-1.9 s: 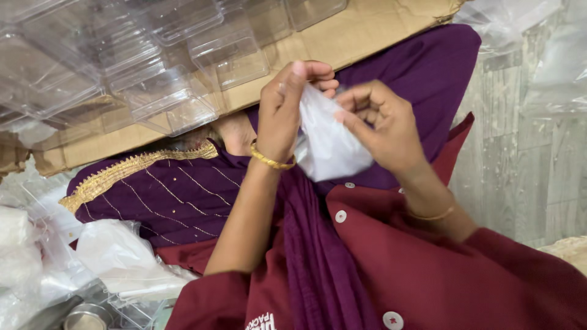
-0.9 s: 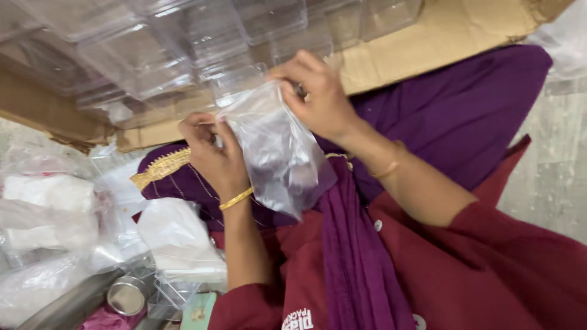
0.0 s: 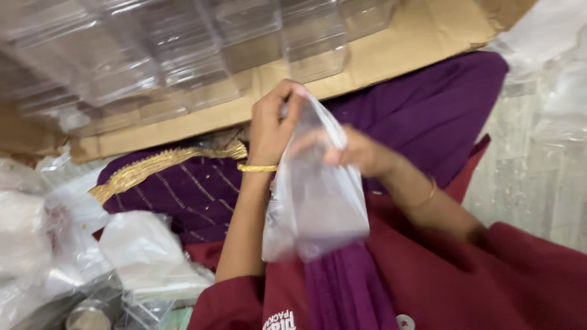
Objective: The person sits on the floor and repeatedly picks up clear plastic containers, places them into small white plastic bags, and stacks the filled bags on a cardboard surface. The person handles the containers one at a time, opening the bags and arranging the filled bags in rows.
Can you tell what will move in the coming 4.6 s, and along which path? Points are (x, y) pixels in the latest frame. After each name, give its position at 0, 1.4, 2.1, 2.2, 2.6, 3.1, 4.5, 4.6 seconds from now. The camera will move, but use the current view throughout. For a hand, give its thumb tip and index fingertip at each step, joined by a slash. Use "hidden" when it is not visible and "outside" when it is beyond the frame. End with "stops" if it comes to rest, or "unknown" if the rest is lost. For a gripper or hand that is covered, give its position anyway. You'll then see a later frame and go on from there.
bunch of white plastic bags: (289, 206) (315, 172) (299, 163) (300, 165) (303, 163) (257, 117) (295, 202) (295, 200)
thin translucent plastic bag: (319, 188) (319, 149) (312, 139) (307, 151) (322, 127) (571, 49) hidden hidden
clear plastic container: hidden hidden hidden hidden hidden (283, 16) (321, 131) (320, 127)
left hand: (299, 95)/(301, 95) (297, 108)/(298, 122) (271, 86)/(274, 71) (276, 98)/(282, 92) (294, 78)/(293, 78) (285, 45)/outside (315, 130)/(306, 95) (314, 128)/(300, 91)
right hand: (333, 141)/(303, 141) (345, 110)/(336, 127) (351, 74)/(343, 58) (351, 86)/(345, 80) (348, 95)/(326, 96) outside (341, 176)/(359, 87) (344, 173)/(358, 88)

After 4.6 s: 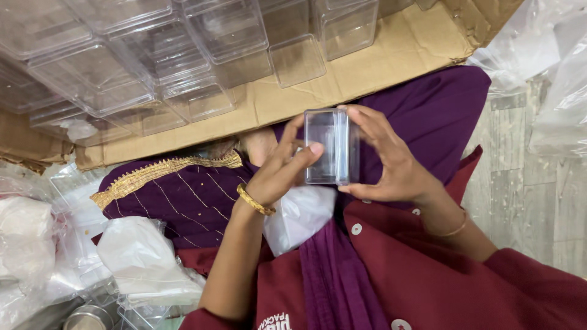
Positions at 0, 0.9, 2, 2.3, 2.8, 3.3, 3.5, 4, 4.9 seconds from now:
bunch of white plastic bags: (298, 217) (301, 224) (304, 233) (298, 230) (297, 229) (267, 238) (278, 235) (243, 205) hidden
clear plastic container: (322, 147) (324, 157) (327, 161) (323, 157) (320, 172) (286, 195) (315, 202) (291, 187) (323, 179)
clear plastic lid: (346, 147) (351, 155) (351, 160) (344, 154) (346, 165) (387, 132) (374, 127) (391, 136) (359, 177)
flat clear square lid: hidden hidden hidden hidden hidden (391, 160) (366, 157) (326, 142) (326, 142)
left hand: (316, 147)/(304, 112) (312, 157)/(317, 128) (323, 163)/(324, 133) (344, 197)/(315, 118) (337, 187)/(321, 132) (305, 209)/(296, 146) (328, 212)/(325, 147) (315, 223)/(286, 128) (354, 241)/(322, 125)
right hand: (346, 191)/(356, 110) (350, 199)/(355, 109) (346, 206)/(351, 116) (349, 193)/(344, 115) (350, 181)/(333, 129) (410, 138)/(391, 87) (398, 162)/(383, 90) (376, 177)/(407, 93) (360, 228)/(359, 114)

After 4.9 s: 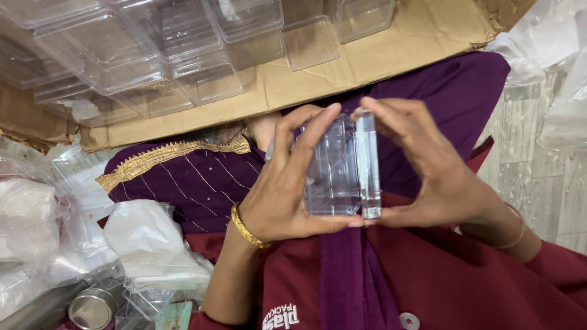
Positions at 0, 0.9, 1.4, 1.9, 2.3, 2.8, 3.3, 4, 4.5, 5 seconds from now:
bunch of white plastic bags: hidden (275, 153) (274, 162) (291, 193) (301, 210) (321, 164) (313, 169) (323, 147) (314, 169) (298, 204)
clear plastic container: (330, 167) (352, 164) (364, 181) (354, 178) (323, 151) (369, 16) outside stops
clear plastic lid: (368, 165) (364, 165) (365, 175) (355, 171) (335, 149) (365, 4) outside stops
thin translucent plastic bag: hidden hidden hidden hidden hidden hidden hidden (359, 98) (369, 108) (340, 183)
left hand: (359, 230)/(330, 112) (367, 230)/(340, 114) (367, 236)/(340, 122) (353, 207)/(317, 119) (278, 125)/(305, 128) (295, 100)/(316, 93) (313, 125)/(315, 121) (317, 63)/(307, 69) (307, 109)/(308, 102) (354, 95)/(356, 91)
right hand: (366, 218)/(370, 100) (365, 220)/(360, 115) (366, 228)/(356, 125) (345, 214)/(336, 113) (324, 181)/(334, 126) (375, 52)/outside (339, 133)/(337, 127) (396, 50)/(389, 45) (372, 95)/(371, 88) (371, 151)/(342, 151)

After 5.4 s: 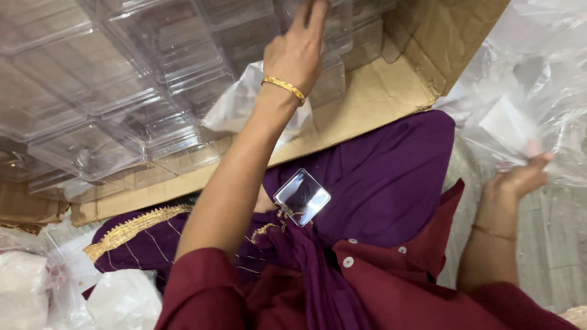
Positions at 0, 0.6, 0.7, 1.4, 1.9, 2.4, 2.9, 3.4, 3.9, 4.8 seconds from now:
bunch of white plastic bags: (248, 105) (275, 183) (267, 203) (267, 204) (269, 215) (272, 222) (273, 223) (271, 220) (274, 214) (269, 252)
thin translucent plastic bag: (509, 128) (489, 124) stops
clear plastic container: (307, 18) (261, 117) (258, 157) (292, 149) (290, 160) (287, 160) (289, 161) (291, 160) (292, 152) (308, 199)
clear plastic lid: hidden hidden hidden (349, 130) (322, 153) (289, 165) (287, 167) (291, 166) (289, 162) (298, 220)
left hand: (309, 43)/(320, 10) (236, 152)/(252, 133) (232, 184)/(247, 168) (294, 186)/(256, 128) (290, 193)/(274, 122) (293, 199)/(284, 125) (296, 201)/(287, 126) (310, 201)/(307, 143) (306, 189)/(310, 150) (325, 235)/(329, 188)
right hand: (559, 142)/(536, 132) (301, 130)/(296, 111) (289, 142)/(281, 119) (372, 130)/(363, 102) (347, 174)/(330, 105) (316, 194)/(303, 126) (317, 197)/(304, 128) (315, 194)/(307, 126) (310, 185)/(297, 115) (338, 235)/(313, 155)

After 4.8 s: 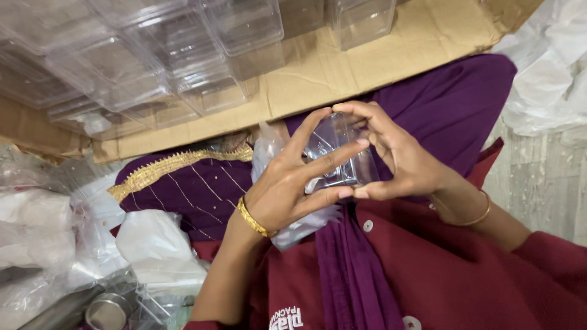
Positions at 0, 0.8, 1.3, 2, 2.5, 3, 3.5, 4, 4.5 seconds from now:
bunch of white plastic bags: (289, 206) (280, 201) (288, 218) (293, 223) (289, 220) (265, 204) (265, 205) (301, 180) (319, 173)
clear plastic container: (332, 154) (355, 193) (351, 197) (335, 182) (341, 206) (349, 219) (345, 217) (379, 62) (352, 36)
clear plastic lid: (358, 151) (366, 190) (363, 193) (345, 178) (356, 203) (361, 216) (356, 212) (379, 55) (352, 24)
left hand: (348, 193)/(357, 142) (347, 179)/(347, 144) (334, 162)/(343, 149) (321, 145)/(327, 143) (322, 149)/(328, 149) (334, 200)/(349, 171) (330, 187)/(346, 166) (288, 111)/(291, 92) (290, 106)/(314, 100)
right hand: (361, 194)/(339, 108) (355, 176)/(330, 134) (346, 170)/(325, 144) (349, 162)/(333, 130) (355, 207)/(324, 159) (356, 198)/(329, 171) (349, 189)/(328, 172) (352, 79)/(408, 30) (337, 148)/(338, 132)

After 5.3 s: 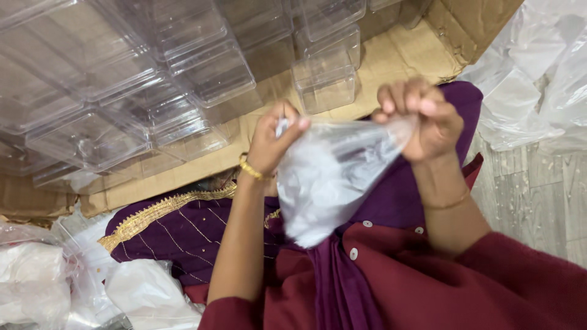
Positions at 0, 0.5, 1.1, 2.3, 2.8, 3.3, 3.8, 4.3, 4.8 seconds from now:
bunch of white plastic bags: (312, 192) (322, 164) (317, 190) (306, 115) (309, 116) (309, 156) (205, 132) (235, 241) (294, 244)
thin translucent plastic bag: (353, 160) (336, 131) (355, 163) (544, 88) stops
clear plastic container: hidden hidden hidden outside outside (406, 81) (353, 95) stops
clear plastic container: hidden hidden hidden hidden (247, 31) (247, 31) (257, 17) (320, 252) (307, 166)
left hand: (303, 119)/(292, 129) (291, 86)/(286, 84) (303, 124)/(309, 128) (319, 19)/outside (320, 40)/(277, 8) (318, 97)/(282, 63) (248, 39)/(235, 13) (313, 292)/(305, 243) (266, 169)/(288, 140)
right hand: (412, 110)/(402, 112) (364, 64)/(358, 45) (365, 122)/(352, 121) outside (403, 8)/outside (405, 101)/(427, 43) (380, 80)/(391, 30) outside (334, 186)/(331, 142)

